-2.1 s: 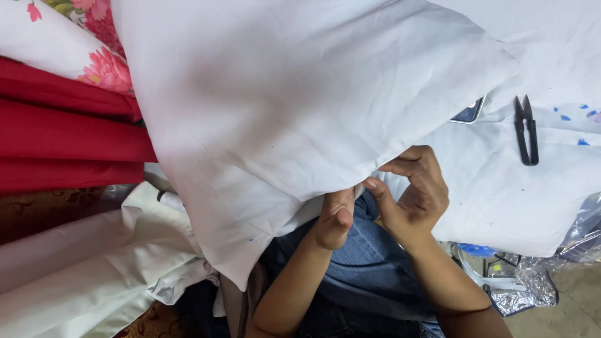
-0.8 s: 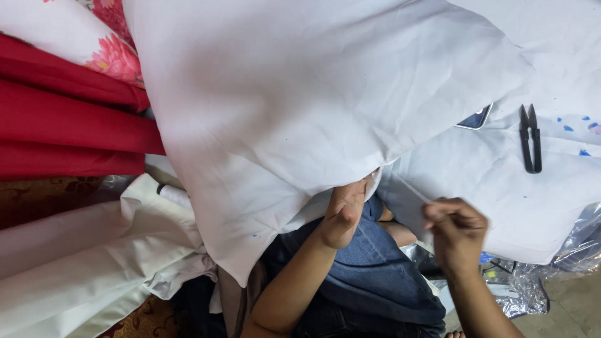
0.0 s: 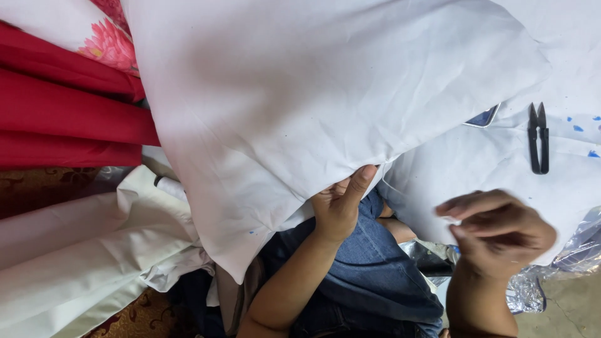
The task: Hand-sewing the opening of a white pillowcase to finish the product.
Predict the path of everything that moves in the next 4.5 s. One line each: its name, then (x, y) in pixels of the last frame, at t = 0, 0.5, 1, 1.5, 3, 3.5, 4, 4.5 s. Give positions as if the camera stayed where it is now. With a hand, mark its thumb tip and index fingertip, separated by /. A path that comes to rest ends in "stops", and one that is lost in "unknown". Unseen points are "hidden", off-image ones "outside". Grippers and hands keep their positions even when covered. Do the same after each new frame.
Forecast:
sewing needle with white thread: (449, 220) (394, 179) (392, 177) (389, 170) (374, 179) (388, 165) (389, 162) (395, 160)
left hand: (370, 177)/(362, 151) (370, 176)/(362, 150) (370, 175)/(364, 153) (372, 173)/(370, 164) (374, 184)/(362, 162) (367, 176)/(360, 157) (364, 176)/(366, 166) (364, 174)/(370, 171)
right hand: (452, 232)/(476, 235) (396, 193)/(407, 177) (395, 191)/(405, 178) (395, 188)/(403, 177) (373, 181)/(377, 185) (395, 158)/(404, 158) (407, 149)/(422, 151) (407, 148)/(423, 148)

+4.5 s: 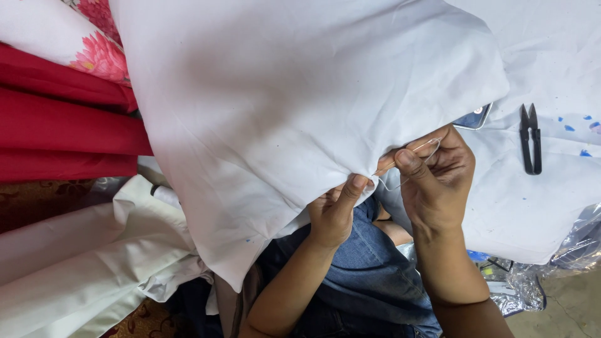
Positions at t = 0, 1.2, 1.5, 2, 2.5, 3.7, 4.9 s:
sewing needle with white thread: (391, 164) (354, 192) (349, 197) (336, 240) (295, 291) (400, 208) (377, 174)
left hand: (360, 179)/(365, 176) (357, 187)/(359, 181) (345, 179)/(358, 186) (339, 227)/(342, 202) (332, 199)/(338, 150) (349, 206)/(354, 188) (368, 180)/(364, 172)
right hand: (402, 152)/(418, 151) (354, 197)/(403, 153) (360, 183)/(360, 192) (333, 252)/(335, 257) (295, 331)/(293, 328) (411, 219)/(413, 212) (388, 183)/(382, 175)

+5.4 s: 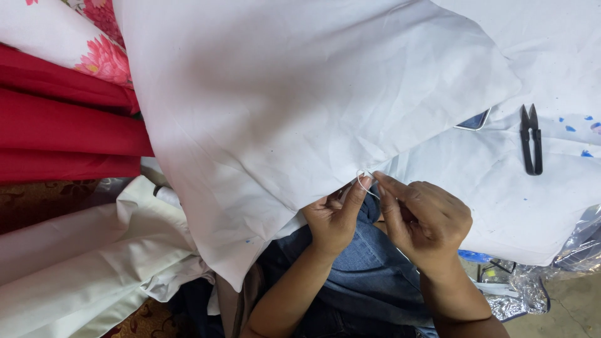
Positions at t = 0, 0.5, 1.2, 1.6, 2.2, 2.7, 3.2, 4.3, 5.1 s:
sewing needle with white thread: (372, 176) (370, 173) (382, 175) (383, 167) (386, 158) (386, 167) (386, 164) (378, 181) (380, 176)
left hand: (370, 188)/(354, 167) (371, 185)/(356, 166) (370, 189)/(352, 164) (363, 191)/(363, 196) (366, 200)/(358, 186) (364, 194)/(353, 213) (364, 190)/(354, 207) (366, 198)/(362, 187) (364, 192)/(345, 207)
right hand: (386, 183)/(378, 175) (385, 176)/(377, 172) (391, 173)/(391, 175) (384, 155)/(394, 134) (384, 161)/(403, 129) (401, 184)/(422, 146) (407, 201)/(420, 187) (393, 224)/(397, 217) (452, 249)/(449, 224)

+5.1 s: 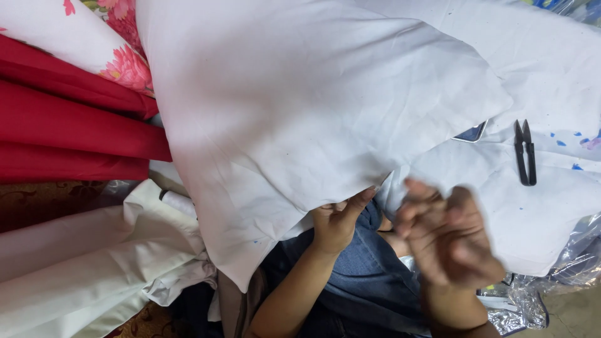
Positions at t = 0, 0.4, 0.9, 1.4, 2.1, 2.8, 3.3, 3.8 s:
sewing needle with white thread: (383, 181) (384, 182) (385, 183) (385, 183) (382, 195) (378, 232) (343, 277) (341, 279)
left hand: (368, 195)/(350, 209) (369, 196)/(358, 211) (370, 196)/(365, 208) (368, 196)/(352, 216) (370, 197)/(370, 201) (360, 206)/(363, 190) (347, 222)/(363, 195) (346, 222)/(353, 175)
right hand: (450, 246)/(448, 222) (419, 177)/(434, 165) (404, 174)/(423, 152) (397, 176)/(415, 151) (411, 185)/(426, 176) (374, 244)/(379, 239) (352, 301)/(355, 298) (348, 293)/(353, 295)

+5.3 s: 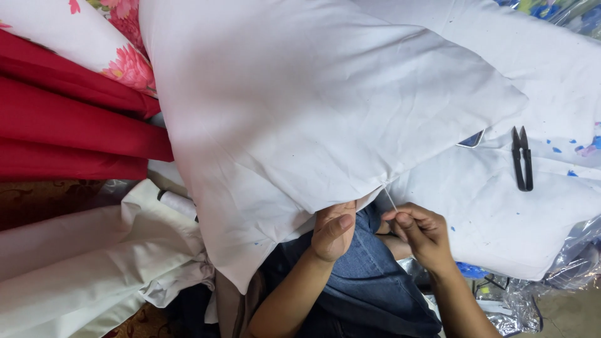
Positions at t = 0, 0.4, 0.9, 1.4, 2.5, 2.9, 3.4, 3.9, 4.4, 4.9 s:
sewing needle with white thread: (398, 215) (514, 229) (397, 210) (378, 190) (372, 183) (372, 190) (379, 184) stops
left hand: (357, 221)/(356, 166) (352, 196)/(339, 158) (360, 193)/(349, 174) (364, 192)/(352, 167) (362, 192)/(357, 176) (365, 195)/(360, 178) (364, 191)/(358, 170) (365, 193)/(366, 175) (361, 193)/(360, 169) (359, 192)/(356, 166)
right hand: (400, 214)/(385, 217) (528, 237)/(535, 237) (395, 214)/(407, 204) (385, 199)/(383, 194) (378, 188)/(379, 188) (380, 186)/(377, 186) (385, 180)/(379, 182) (386, 181)/(388, 178) (388, 182)/(391, 180) (384, 185)/(389, 185)

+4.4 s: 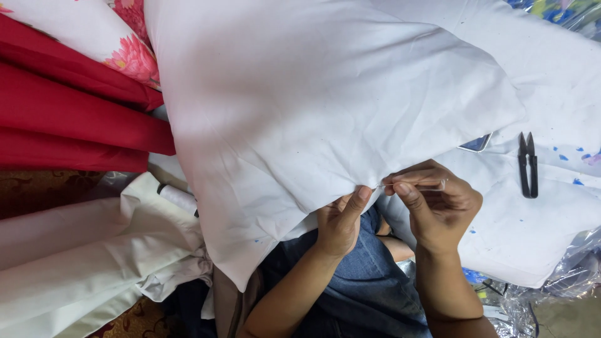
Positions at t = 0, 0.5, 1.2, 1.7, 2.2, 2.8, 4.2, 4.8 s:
sewing needle with white thread: (387, 185) (384, 186) (379, 183) (383, 185) (383, 185) (378, 188) (362, 197) (364, 205)
left hand: (367, 192)/(366, 167) (364, 191)/(362, 165) (369, 193)/(363, 164) (367, 195)/(365, 172) (369, 193)/(370, 166) (367, 193)/(370, 162) (368, 199)/(367, 192) (346, 199)/(361, 199)
right hand: (394, 182)/(398, 180) (391, 184)/(395, 184) (384, 186)/(385, 186) (392, 183)/(396, 178) (392, 177)/(400, 179) (386, 183)/(398, 180) (397, 193)/(423, 169) (347, 220)/(351, 223)

